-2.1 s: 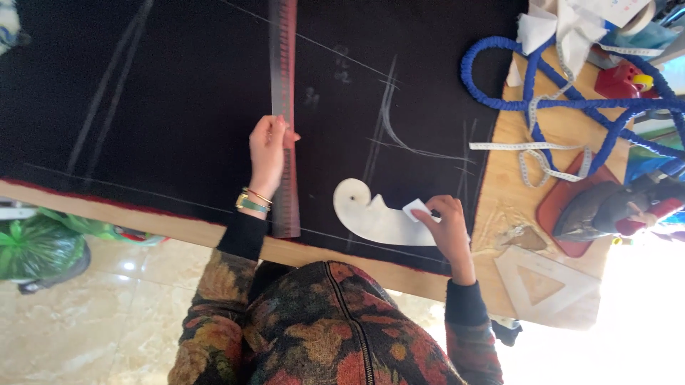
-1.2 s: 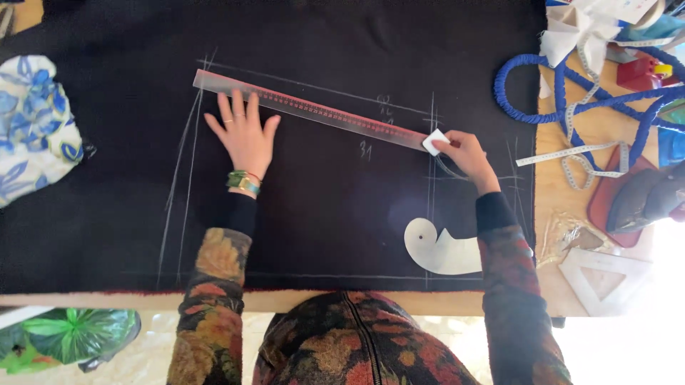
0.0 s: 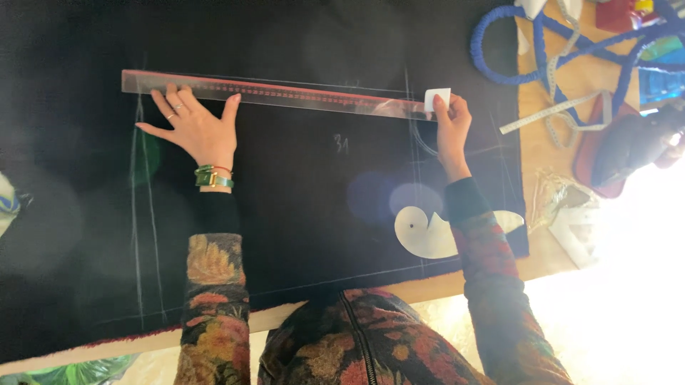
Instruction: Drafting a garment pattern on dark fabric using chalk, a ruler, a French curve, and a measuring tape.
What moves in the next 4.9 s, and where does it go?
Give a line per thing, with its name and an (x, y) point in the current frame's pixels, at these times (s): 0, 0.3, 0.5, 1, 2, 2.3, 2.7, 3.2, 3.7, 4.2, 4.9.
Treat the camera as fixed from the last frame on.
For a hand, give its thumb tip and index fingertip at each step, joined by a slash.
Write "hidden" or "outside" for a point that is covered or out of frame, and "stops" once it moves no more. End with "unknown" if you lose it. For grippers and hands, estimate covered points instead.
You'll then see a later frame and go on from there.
clear ruler with red edge: (287, 95) (291, 96) (292, 96) (298, 97) (282, 92) (291, 95) (294, 95) (297, 114) (351, 233) (394, 242) (445, 227)
white tailor's chalk: (437, 99) (397, 77) (338, 72) (174, 58) (367, 80) (360, 83) (481, 100) (446, 221) (417, 263) (458, 268) (502, 241)
left hand: (236, 94)/(186, 90) (237, 97)/(186, 90) (234, 96)/(188, 93) (259, 100)/(200, 90) (351, 122)/(334, 108) (380, 135)/(363, 105) (370, 125)/(362, 104) (359, 132)/(353, 122) (407, 262)/(400, 240) (440, 251)/(423, 239) (472, 182)/(462, 152)
right hand: (437, 96)/(438, 102) (397, 76)/(397, 81) (343, 73)/(341, 67) (176, 57)/(153, 44) (372, 79)/(358, 70) (362, 82)/(349, 80) (483, 96)/(472, 92) (443, 219)/(445, 217) (419, 264)/(423, 259) (460, 268)/(463, 266) (504, 239)/(505, 238)

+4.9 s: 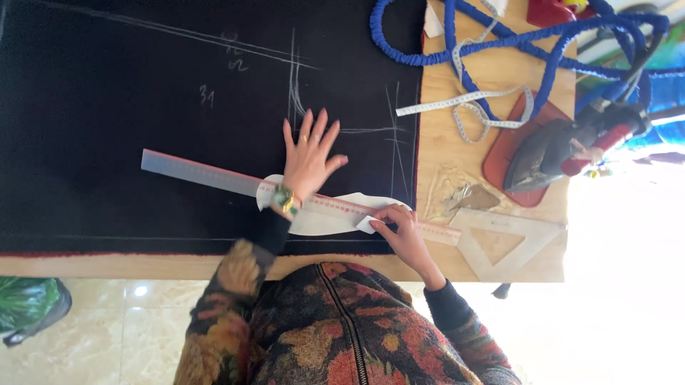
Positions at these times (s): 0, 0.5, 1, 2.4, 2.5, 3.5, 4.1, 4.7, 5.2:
clear ruler with red edge: (305, 199) (301, 191) (257, 177) (215, 174) (214, 175) (212, 178) (212, 176) (209, 203) (121, 125)
white tailor's chalk: (367, 225) (369, 214) (348, 154) (300, 96) (300, 93) (295, 112) (214, 185) (337, 203) (270, 228)
left hand: (348, 157)/(338, 123) (304, 112)/(283, 93) (227, 218)/(214, 199) (194, 190)/(174, 182) (195, 190)/(175, 183) (195, 191)/(176, 186) (193, 190)/(176, 185) (173, 209)/(170, 203) (77, 68)/(111, 82)
right hand: (368, 221)/(373, 223) (370, 210)/(373, 211) (346, 149)/(349, 148) (302, 96)/(301, 92) (306, 91)/(304, 86) (296, 110)/(298, 111) (215, 184)/(214, 181) (337, 202)/(340, 199) (274, 225)/(279, 226)

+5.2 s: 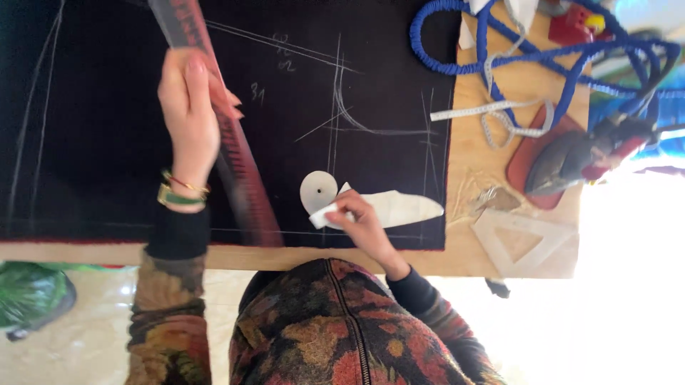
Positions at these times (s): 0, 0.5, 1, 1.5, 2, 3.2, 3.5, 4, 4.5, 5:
clear ruler with red edge: (217, 112) (298, 123) (294, 123) (295, 123) (294, 124) (129, 108) (234, 174) (230, 178) (221, 181) (219, 182)
white tailor's chalk: (323, 217) (343, 162) (353, 107) (351, 101) (282, 160) (277, 179) (345, 122) (356, 98) (346, 108) (333, 115)
left hand: (191, 57)/(211, 72) (290, 135)/(300, 110) (286, 133)/(297, 108) (288, 131)/(298, 107) (286, 133)/(297, 108) (138, 106)/(140, 105) (197, 188)/(196, 180) (203, 192)/(193, 184) stops
right hand: (327, 215)/(332, 216) (347, 163)/(346, 161) (354, 109)/(364, 98) (353, 103)/(356, 94) (282, 162)/(286, 149) (281, 179)/(290, 177) (350, 122)/(353, 121) (358, 97)/(358, 94) (349, 103)/(351, 105) (333, 113)/(341, 115)

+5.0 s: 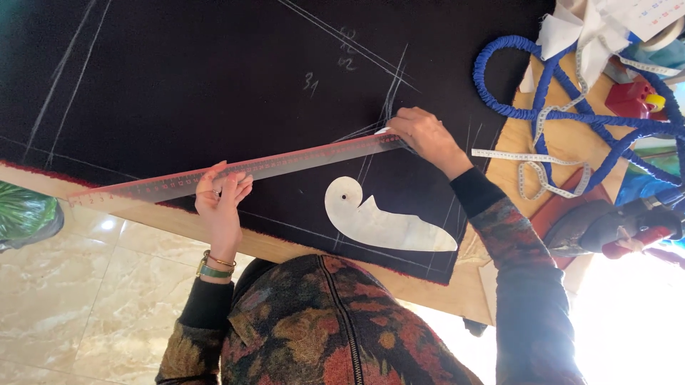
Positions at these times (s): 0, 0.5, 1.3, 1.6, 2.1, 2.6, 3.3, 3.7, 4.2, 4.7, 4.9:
clear ruler with red edge: (255, 169) (259, 168) (317, 190) (334, 198) (339, 170) (341, 172) (359, 193) (372, 206) (376, 198) stops
white tailor's chalk: (383, 130) (274, 160) (364, 253) (352, 251) (359, 150) (348, 151) (389, 269) (395, 265) (407, 251) (413, 240) (414, 238)
left hand: (233, 175)/(224, 165) (230, 175)/(222, 164) (307, 188)/(312, 183) (324, 184)/(323, 183) (334, 152)/(329, 148) (333, 149)/(327, 148) (355, 185)/(353, 180) (368, 194)/(366, 190) (379, 207)/(375, 203) stops
right hand: (385, 129)/(391, 133) (278, 159)/(277, 159) (363, 255)/(369, 256) (353, 252)/(358, 254) (363, 152)/(367, 147) (353, 155)/(353, 145) (389, 267)/(394, 270) (392, 264)/(397, 267) (408, 250)/(413, 253) (412, 239)/(417, 241) (413, 238)/(418, 239)

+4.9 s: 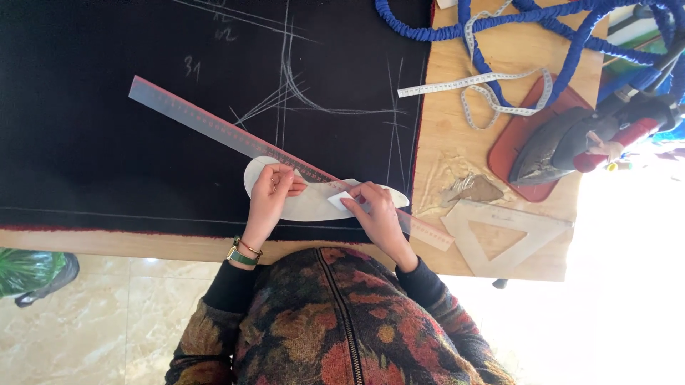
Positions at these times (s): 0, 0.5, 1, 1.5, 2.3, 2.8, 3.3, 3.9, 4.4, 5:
white tailor's chalk: (339, 200) (340, 201) (339, 202) (339, 202) (352, 184) stops
white measuring tape: (484, 78) (484, 78) (484, 78) (484, 78) (484, 78) (480, 79) (457, 75) (446, 72) stops
left hand: (290, 174)/(292, 170) (289, 174)/(292, 171) (289, 174)/(292, 171) (287, 173)/(291, 174) (286, 179)/(287, 178) (288, 168)/(291, 167) (298, 82)/(295, 78) (282, 51)/(288, 57) (283, 49)/(289, 49) (286, 48)/(290, 50)
right hand: (341, 200)/(349, 200) (342, 202)/(349, 202) (343, 202)/(351, 202) (340, 201)/(348, 201) (414, 123)/(416, 109) (410, 85)/(413, 85) (302, 98)/(306, 97) (300, 94)/(299, 96) (299, 85)/(300, 91) (299, 84)/(298, 86)

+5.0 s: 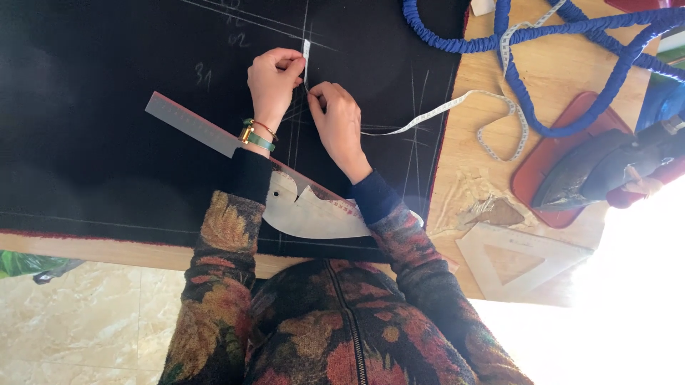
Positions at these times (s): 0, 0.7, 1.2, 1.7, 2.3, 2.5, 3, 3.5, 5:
left hand: (302, 58)/(306, 60) (305, 59)/(305, 59) (306, 59)/(305, 59) (306, 60)/(305, 59) (318, 76)/(304, 60) (318, 77)/(302, 60) (319, 76)/(303, 60) (318, 77)/(303, 60) (312, 107)/(310, 120)
right hand: (314, 97)/(313, 100) (320, 102)/(320, 108) (319, 103)/(319, 109) (318, 103)/(319, 109) (318, 103)/(320, 110) (318, 117)/(323, 105) (337, 117)/(334, 121) (337, 117)/(335, 123) (352, 157)/(355, 152)

